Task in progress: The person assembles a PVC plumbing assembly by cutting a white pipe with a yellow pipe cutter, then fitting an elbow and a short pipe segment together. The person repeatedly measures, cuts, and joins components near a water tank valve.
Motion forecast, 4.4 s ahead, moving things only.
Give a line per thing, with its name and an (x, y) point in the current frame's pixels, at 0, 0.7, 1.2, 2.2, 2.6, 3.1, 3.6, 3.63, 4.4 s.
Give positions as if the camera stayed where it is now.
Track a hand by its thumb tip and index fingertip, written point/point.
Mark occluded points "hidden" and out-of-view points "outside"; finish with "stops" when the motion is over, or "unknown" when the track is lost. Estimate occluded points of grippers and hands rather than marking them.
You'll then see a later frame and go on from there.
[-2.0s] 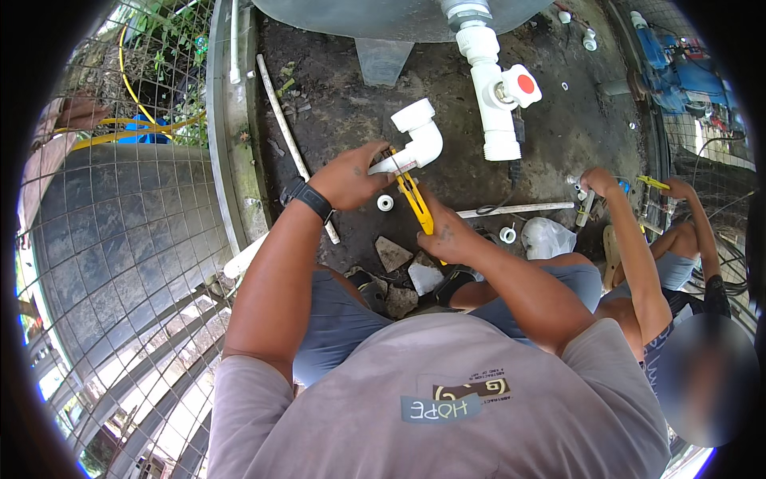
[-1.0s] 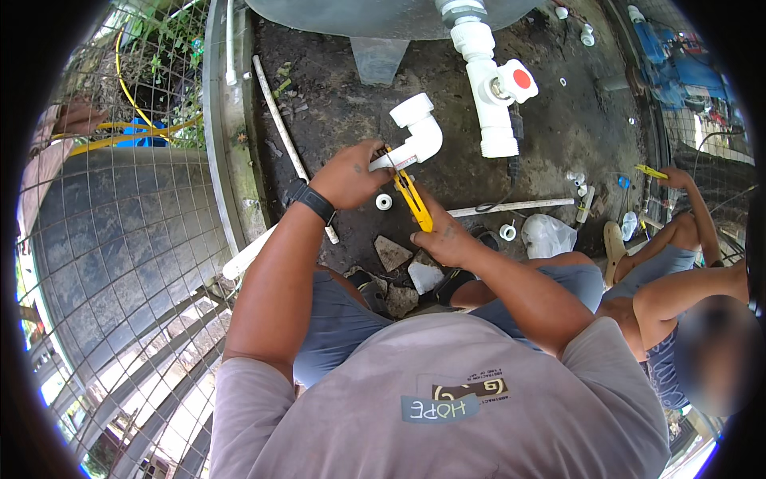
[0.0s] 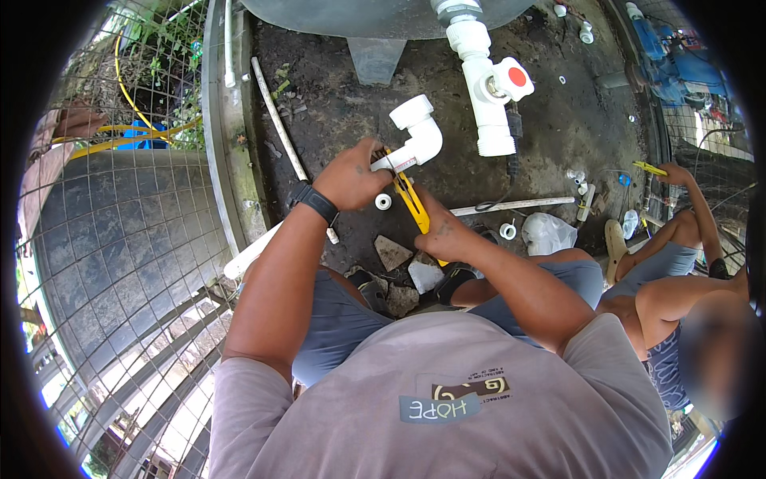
white pipe with large elbow union: (401, 157) (402, 159) (401, 157) (402, 155) (404, 156) (403, 157) (403, 156) (403, 155) (396, 142)
yellow pipe cutter: (410, 200) (414, 196) (414, 194) (415, 198) (418, 199) (416, 200) (415, 198) (415, 198) (429, 197)
left hand: (387, 174)/(374, 149) (390, 176)/(380, 149) (388, 175)/(380, 149) (409, 168)/(387, 153) (409, 170)/(385, 152) (408, 171)/(386, 152) (405, 168)/(386, 153) (405, 170)/(386, 154) (388, 150)/(389, 147)
right hand: (420, 236)/(419, 180) (421, 228)/(422, 182) (421, 227)/(420, 182) (422, 227)/(422, 184) (421, 227)/(424, 185) (422, 228)/(423, 187) (422, 228)/(422, 185) (422, 228)/(423, 185) (427, 200)/(429, 198)

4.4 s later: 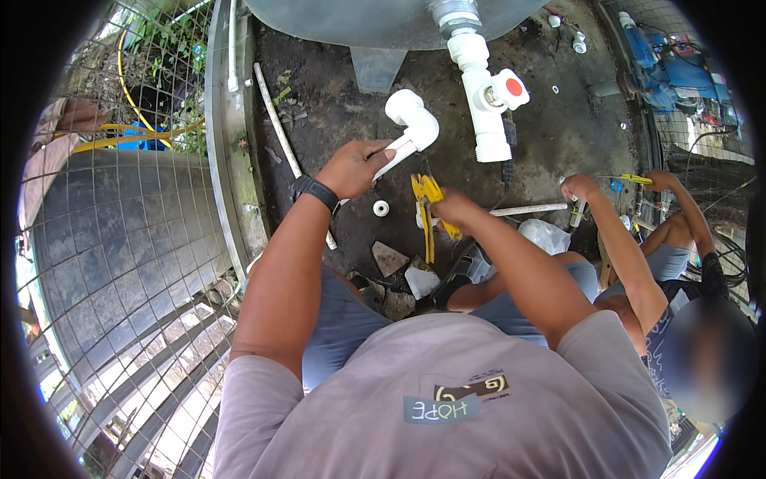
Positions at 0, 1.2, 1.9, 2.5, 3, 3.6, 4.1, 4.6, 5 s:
white pipe with large elbow union: (401, 147) (410, 145) (489, 175) (484, 197) (485, 196) (481, 186) (494, 193) (472, 196) (456, 243)
yellow pipe cutter: (429, 204) (399, 123) stops
left hand: (394, 155)/(393, 152) (415, 166)/(419, 142) (405, 189)/(392, 157) (403, 191)/(391, 162) (400, 179)/(392, 156) (383, 169)/(373, 145) (463, 206)/(453, 178) (429, 205)/(421, 195) (359, 145)/(347, 147)
right hand: (427, 206)/(429, 205) (413, 132)/(443, 110) (516, 175)/(543, 160) (495, 216)/(535, 201) (503, 203)/(527, 188) (494, 186)/(518, 176) (528, 184)/(526, 170) (508, 192)/(510, 174) (493, 255)/(504, 224)

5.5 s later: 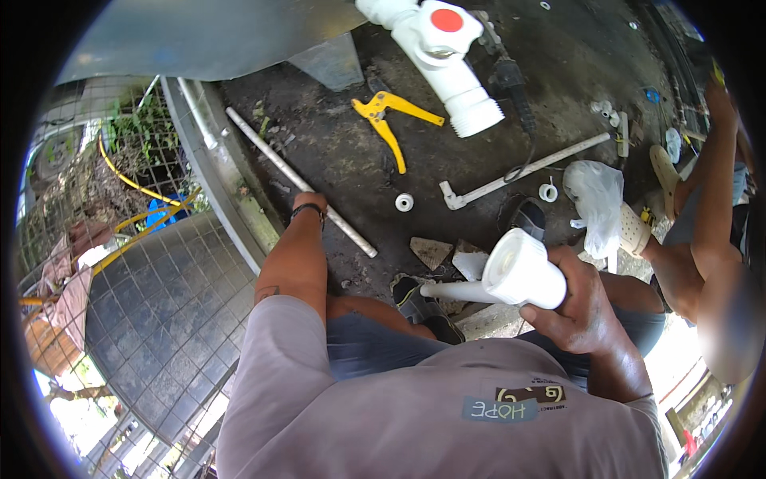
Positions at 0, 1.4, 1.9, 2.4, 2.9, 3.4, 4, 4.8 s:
white pipe with large elbow union: (485, 289) (460, 280) (444, 285) (409, 246) (362, 201) (345, 200) (203, 212) (192, 242)
thin straight white pipe: (299, 182) (295, 274) (275, 264) stops
thin white pipe with small elbow: (524, 171) (524, 171) (524, 171) (524, 171) (528, 167) (508, 182) (400, 213) (388, 204)
left hand: (318, 199)/(310, 203) (292, 277)/(286, 269) (282, 258)/(270, 255) (384, 268)/(392, 245) (336, 252)/(324, 245) (324, 253)/(312, 243) (233, 249)/(231, 244) (229, 270)/(226, 263)
right hand: (524, 311)/(537, 265) (502, 293)/(506, 247) (489, 324)/(478, 270) (489, 275)/(467, 216) (485, 199)/(486, 195) (464, 211)/(460, 207) (336, 252)/(330, 247) (320, 248)/(320, 248)

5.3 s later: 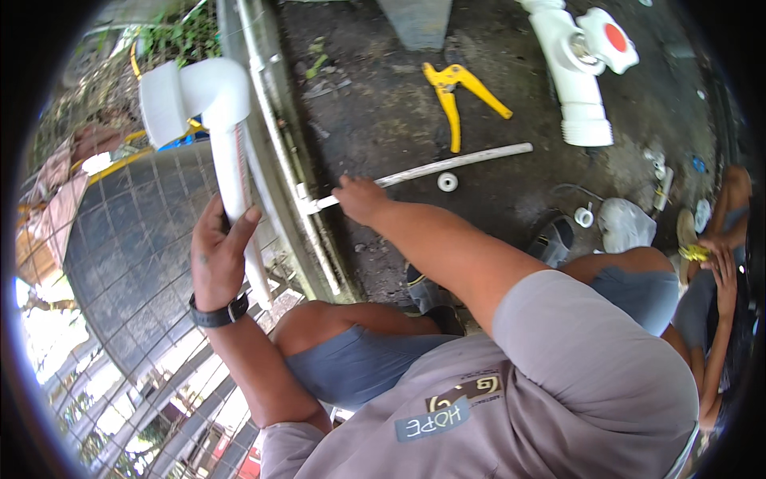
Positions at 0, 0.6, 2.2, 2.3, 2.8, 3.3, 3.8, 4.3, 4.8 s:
white pipe with large elbow union: (231, 162) (181, 188) (363, 64) (369, 62) (522, 122) (577, 140) (581, 139) (601, 169) (587, 179)
thin white pipe with small elbow: (413, 174) (414, 176) (404, 186) stops
left hand: (254, 210)/(250, 201) (212, 219)/(213, 209) (398, 98)/(381, 82) (406, 102)/(389, 84) (527, 152)/(510, 126) (554, 168)/(550, 163) (559, 173)/(551, 172) (552, 175)/(555, 140) (527, 171)/(526, 144)
right hand: (343, 200)/(341, 200) (353, 195)/(347, 190) (503, 220)/(510, 202) (515, 218)/(523, 201) (537, 81)/(561, 14) (636, 77)/(616, 67) (630, 85)/(616, 72) (670, 229)/(710, 148) (637, 199)/(658, 182)

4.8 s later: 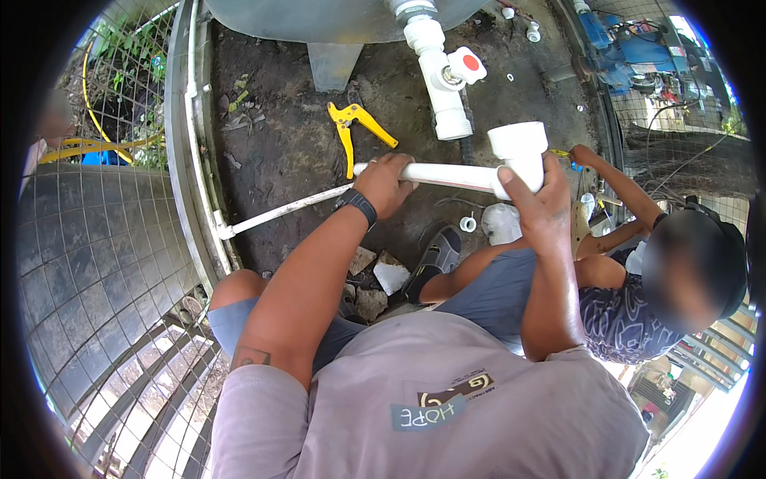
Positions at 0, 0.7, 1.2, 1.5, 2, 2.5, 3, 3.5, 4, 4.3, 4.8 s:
white pipe with large elbow union: (461, 176) (441, 162) (447, 163) (443, 158) (443, 156) (399, 171) (286, 170) (256, 144) (265, 123) (285, 124) (301, 124)
yellow pipe cutter: (351, 120) (351, 120) (351, 120) (351, 120) (351, 120) (351, 120) (352, 120) (323, 125) (325, 163) (345, 201) (345, 213)
left hand: (412, 184)/(411, 162) (410, 174)/(405, 154) (410, 175)/(406, 153) (405, 173)/(404, 151) (406, 172)/(404, 151) (347, 184)/(330, 184) (259, 207)/(243, 211) (238, 180)/(221, 187) (250, 158)/(234, 166) (264, 161)/(250, 170) (277, 162)/(265, 169)
right hand: (497, 170)/(517, 161) (468, 138)/(489, 139) (481, 142)/(497, 145) (470, 130)/(489, 134) (476, 126)/(492, 133) (482, 137)/(465, 141) (365, 148)/(375, 137) (336, 156)/(345, 151) (340, 203)/(338, 190) (372, 236)/(340, 220) (350, 248)/(336, 192)

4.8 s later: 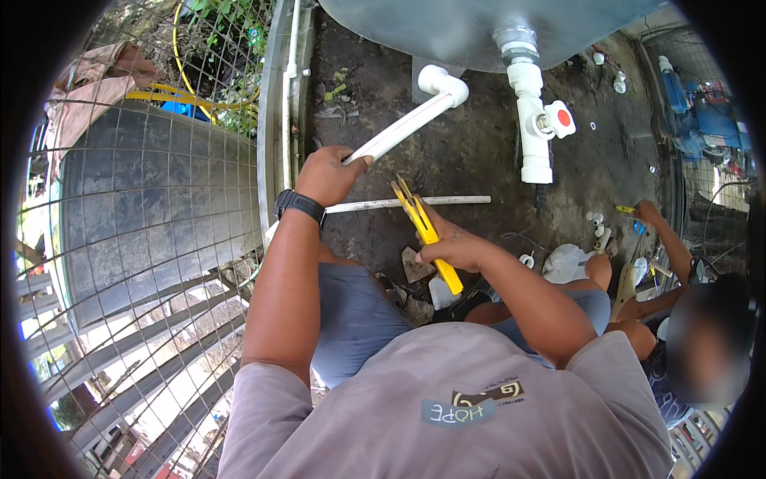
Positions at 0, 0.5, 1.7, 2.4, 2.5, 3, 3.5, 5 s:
white pipe with large elbow union: (397, 132) (418, 146) (424, 168) (424, 167) (423, 168) (425, 167) (428, 165) (436, 170)
yellow pipe cutter: (424, 225) (418, 213) (412, 219) (412, 218) (410, 218) (411, 217) (410, 213) (424, 219)
left hand: (370, 162)/(355, 165) (386, 172)/(374, 177) (389, 191)/(377, 191) (389, 191)/(377, 189) (388, 192)/(376, 189) (398, 173)/(374, 187) (400, 170)/(376, 185) (425, 179)/(389, 183)
right hand: (419, 258)/(416, 202) (413, 243)/(408, 184) (407, 250)/(412, 192) (410, 249)/(413, 193) (409, 249)/(412, 193) (409, 246)/(413, 193) (411, 241)/(415, 188) (424, 242)/(427, 198)

